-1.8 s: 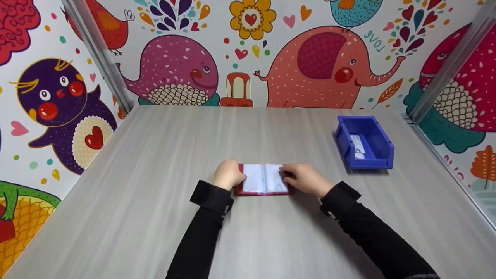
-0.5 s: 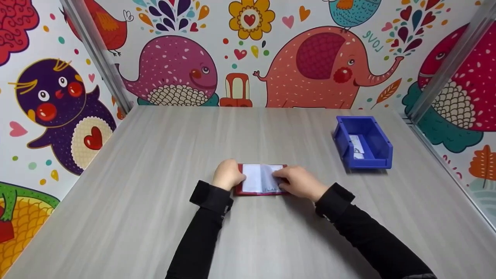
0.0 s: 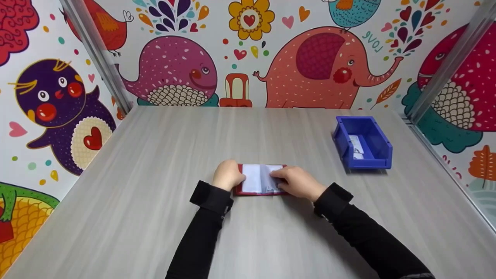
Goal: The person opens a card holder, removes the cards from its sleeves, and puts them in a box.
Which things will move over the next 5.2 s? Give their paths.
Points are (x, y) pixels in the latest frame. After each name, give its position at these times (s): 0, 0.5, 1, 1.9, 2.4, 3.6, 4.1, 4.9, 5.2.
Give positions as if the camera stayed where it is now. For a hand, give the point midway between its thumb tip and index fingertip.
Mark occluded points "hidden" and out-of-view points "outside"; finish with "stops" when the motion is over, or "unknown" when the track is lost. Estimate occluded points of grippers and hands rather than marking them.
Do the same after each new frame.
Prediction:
left hand: (239, 180) (241, 175) (257, 182) (265, 187) (265, 187) (260, 186) (248, 179) (242, 180) (242, 180)
right hand: (276, 184) (275, 183) (276, 183) (275, 183) (276, 183) (280, 172) (279, 174) (280, 178) (280, 180)

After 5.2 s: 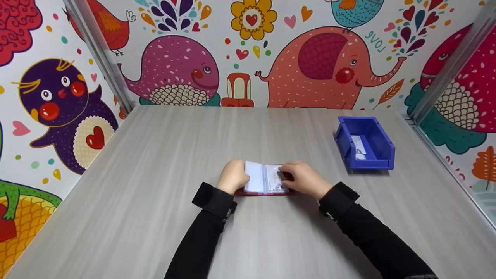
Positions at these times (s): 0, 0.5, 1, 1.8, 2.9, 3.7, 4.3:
left hand: (243, 180) (243, 180) (242, 180) (256, 171) (262, 178) unknown

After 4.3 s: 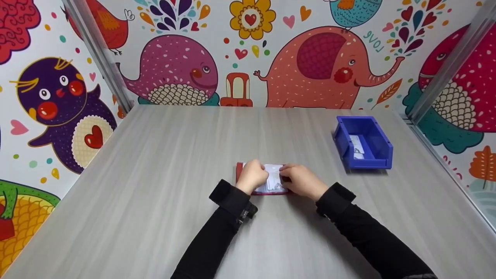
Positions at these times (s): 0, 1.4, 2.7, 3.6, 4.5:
white printed card: (273, 177) (271, 178) hidden (269, 178) (259, 177)

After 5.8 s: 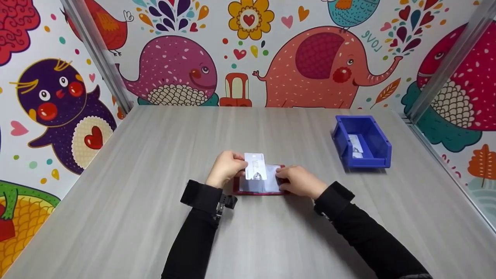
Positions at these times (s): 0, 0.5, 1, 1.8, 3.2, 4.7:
white printed card: (255, 167) (258, 165) (263, 165) (269, 168) (277, 165) (314, 152)
left hand: (246, 166) (248, 165) (253, 165) (259, 167) (255, 162) (236, 178)
right hand: (282, 189) (280, 175) (277, 163) (274, 167) (282, 165) (321, 153)

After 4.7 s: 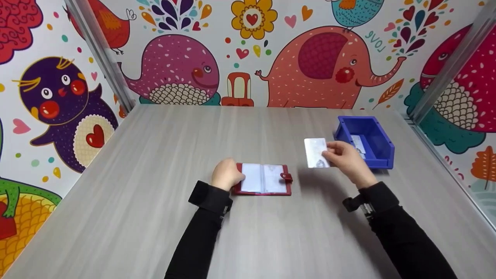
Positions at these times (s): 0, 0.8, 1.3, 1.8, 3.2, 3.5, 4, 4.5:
white printed card: (316, 153) (356, 142) (367, 139) (367, 138) (360, 147) stops
right hand: (323, 153) (364, 142) (378, 138) (380, 139) (357, 134) (344, 138) (323, 150) (304, 163)

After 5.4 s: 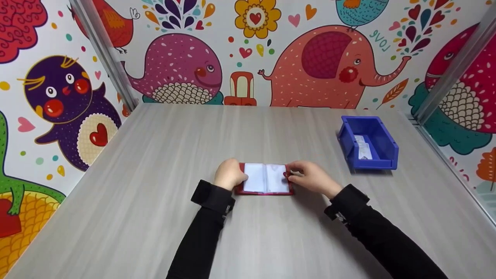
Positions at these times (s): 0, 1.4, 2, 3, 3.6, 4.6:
left hand: (241, 178) (241, 178) (241, 179) (241, 178) (243, 175) (265, 187)
right hand: (287, 177) (284, 183) (281, 185) (276, 183) stops

